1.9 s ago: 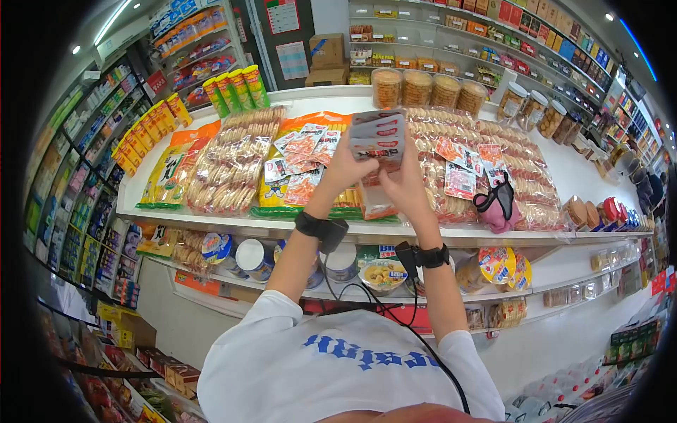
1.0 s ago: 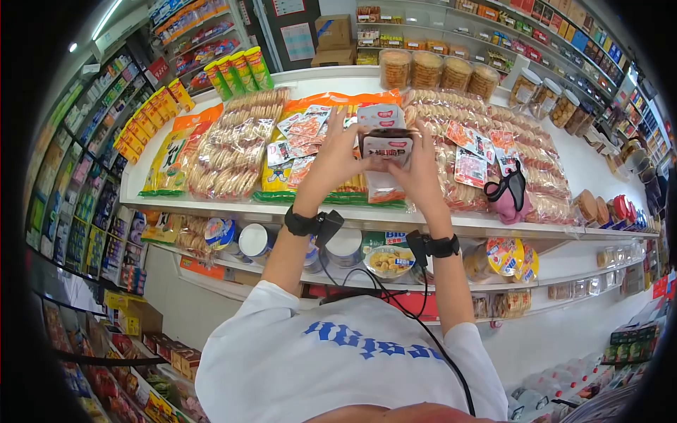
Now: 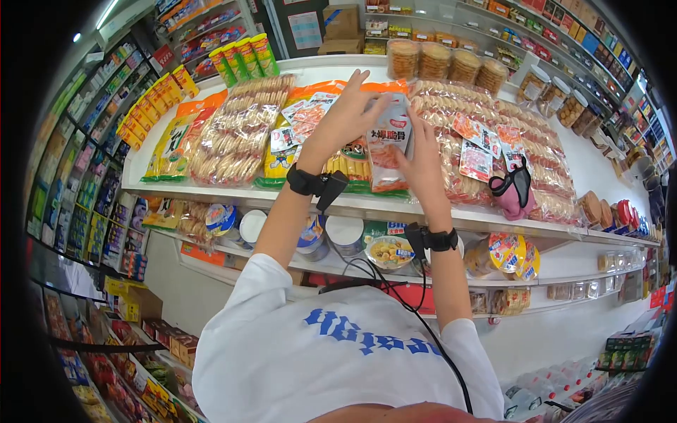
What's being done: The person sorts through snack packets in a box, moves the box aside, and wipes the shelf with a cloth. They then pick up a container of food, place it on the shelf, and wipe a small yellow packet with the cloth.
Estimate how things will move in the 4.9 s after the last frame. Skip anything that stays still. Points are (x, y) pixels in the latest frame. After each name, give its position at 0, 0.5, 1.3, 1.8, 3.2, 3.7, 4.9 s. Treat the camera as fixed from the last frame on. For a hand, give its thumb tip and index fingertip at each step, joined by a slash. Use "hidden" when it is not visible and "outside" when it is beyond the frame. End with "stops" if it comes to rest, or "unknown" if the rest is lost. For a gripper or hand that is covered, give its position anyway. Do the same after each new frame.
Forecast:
orange and white cardboard snack box: (388, 161) (388, 161) (388, 161) (388, 161) (379, 135) (386, 140) (389, 128)
stack of silver and orange snack packets: (389, 132) (389, 133) (388, 145) (391, 118) (389, 124) (389, 130) (389, 124)
bunch of silver and orange snack packets: (306, 118) (306, 118) (306, 118) (306, 118) (306, 118) (306, 118) (374, 190)
left hand: (388, 105)/(382, 99) (389, 105)/(381, 108) (381, 112)/(378, 105) (387, 114)/(382, 105) (369, 118)/(358, 94) (316, 144)/(305, 129) (327, 198)/(328, 181)
right hand: (397, 149)/(412, 109) (395, 145)/(406, 110) (394, 153)/(404, 128) (392, 134)/(398, 105) (391, 153)/(419, 121) (385, 178)/(396, 169) (371, 186)/(362, 182)

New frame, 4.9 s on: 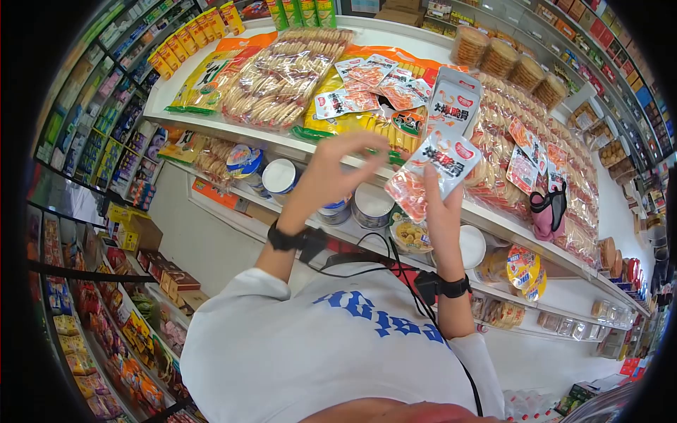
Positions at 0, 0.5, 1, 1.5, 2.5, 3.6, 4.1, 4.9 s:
bunch of silver and orange snack packets: (434, 172) (445, 187) (433, 165) (443, 189) (424, 197) (426, 183) (440, 187) (457, 209)
left hand: (380, 166)/(385, 149) (390, 96)/(393, 90) (380, 194)/(394, 169) (351, 121)/(367, 108) (379, 104)/(386, 84) (394, 214)/(416, 197) (416, 183)/(433, 159) (369, 69)/(379, 54)
right hand: (429, 167)/(418, 159) (453, 192)/(443, 188) (430, 169)/(426, 162) (437, 194)/(436, 182) (420, 193)/(420, 185) (428, 187)/(425, 175) (443, 184)/(438, 176) (462, 206)/(455, 198)

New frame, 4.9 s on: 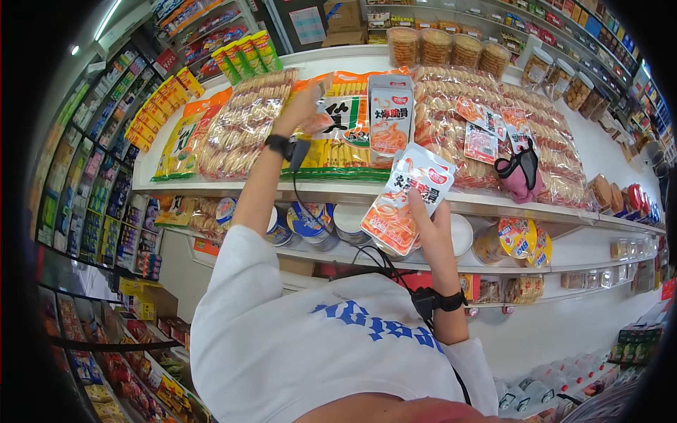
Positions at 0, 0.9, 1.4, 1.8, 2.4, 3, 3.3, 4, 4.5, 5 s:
bunch of silver and orange snack packets: (408, 199) (323, 214) (297, 208) (288, 205) (285, 182) (379, 105) (397, 95) (385, 99) (393, 104) (390, 113)
left hand: (313, 100)/(318, 84) (313, 217)/(314, 197) (285, 206)/(285, 191) (278, 200)/(276, 188) (271, 182)/(283, 169) (380, 123)/(366, 97) (410, 118)/(391, 86) (403, 119)/(374, 83) (402, 128)/(367, 88) (388, 142)/(365, 85)
right hand: (413, 194)/(409, 190) (323, 199)/(320, 184) (288, 172)/(288, 159) (323, 161)/(320, 142) (300, 226)/(284, 198) (383, 151)/(399, 130) (391, 137)/(412, 114) (407, 128)/(408, 104) (404, 135)/(412, 109) (400, 133)/(418, 101)

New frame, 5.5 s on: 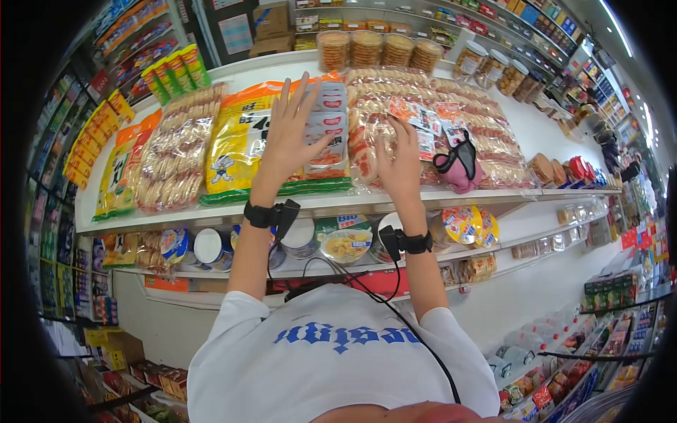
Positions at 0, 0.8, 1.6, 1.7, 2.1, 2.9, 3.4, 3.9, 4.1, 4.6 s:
small bunch of silver and orange snack packets: (422, 125) (400, 161) (307, 183) (283, 183) (297, 201) (301, 195) (296, 199) (323, 185) (311, 192) (303, 190)
left hand: (332, 132)/(320, 84) (309, 130)/(302, 108) (302, 194)/(306, 183) (281, 195)/(282, 181) (303, 195)/(303, 174) (302, 192)/(295, 175) (295, 196)/(299, 184) (293, 192)/(295, 171) (280, 203)/(295, 186) (266, 197)/(289, 187)
right hand: (377, 139)/(392, 119) (396, 183)/(393, 160) (330, 204)/(327, 196) (360, 159)/(357, 151) (402, 143)/(405, 133) (369, 201)/(370, 184) (419, 134)/(435, 122) (416, 125)/(433, 114) (411, 123)/(427, 112) (418, 131)/(434, 118)

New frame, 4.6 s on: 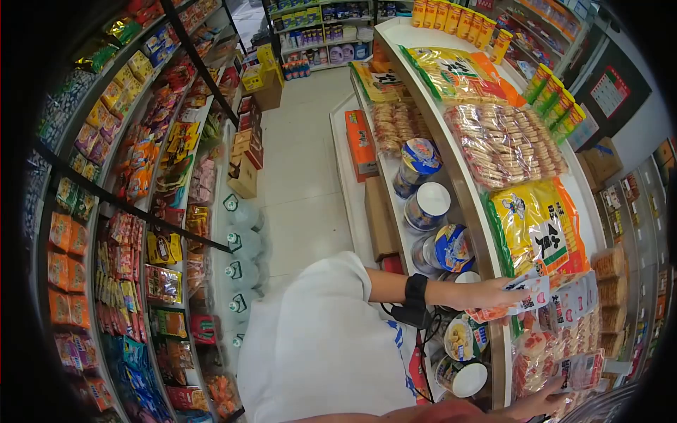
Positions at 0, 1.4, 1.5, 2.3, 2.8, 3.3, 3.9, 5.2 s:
small bunch of silver and orange snack packets: (512, 298) (511, 326) (511, 326) (562, 333) (563, 304) (567, 308) (565, 318) (562, 313)
left hand: (529, 293)/(529, 302) (516, 327)/(522, 319) (514, 328)/(519, 321) (538, 322)/(556, 306) (552, 311)/(565, 290) (557, 315)/(572, 294) (559, 316)/(578, 291) (544, 314)/(571, 282)
right hand: (563, 379)/(571, 386) (510, 349)/(507, 338) (508, 349)/(513, 337) (551, 340)/(569, 337) (545, 326)/(558, 320) (553, 330)/(565, 329) (553, 331)/(567, 332) (553, 326)/(581, 330)

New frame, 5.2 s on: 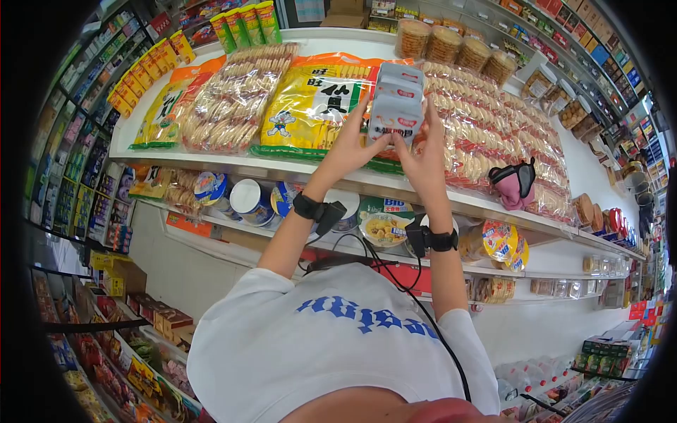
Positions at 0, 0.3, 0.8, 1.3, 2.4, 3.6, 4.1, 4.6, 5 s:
orange and white cardboard snack box: (396, 114) (396, 114) (395, 110) (396, 109) (429, 197) (390, 248) (378, 305) (439, 415) outside
small bunch of silver and orange snack packets: (396, 117) (393, 116) (393, 119) (395, 120) (417, 224) (372, 266) (352, 315) (419, 421) outside
left hand: (388, 138)/(370, 94) (395, 127)/(387, 93) (403, 140)/(388, 93) (396, 146)/(374, 94) (416, 244)/(385, 166) (354, 287)/(360, 209) (333, 325)/(368, 246) outside/(447, 389) outside
right hand: (401, 134)/(426, 102) (403, 126)/(407, 105) (414, 110)/(414, 98) (414, 130)/(420, 110) (472, 227)/(473, 201) (412, 259)/(413, 250) (379, 321)/(399, 315) outside outside

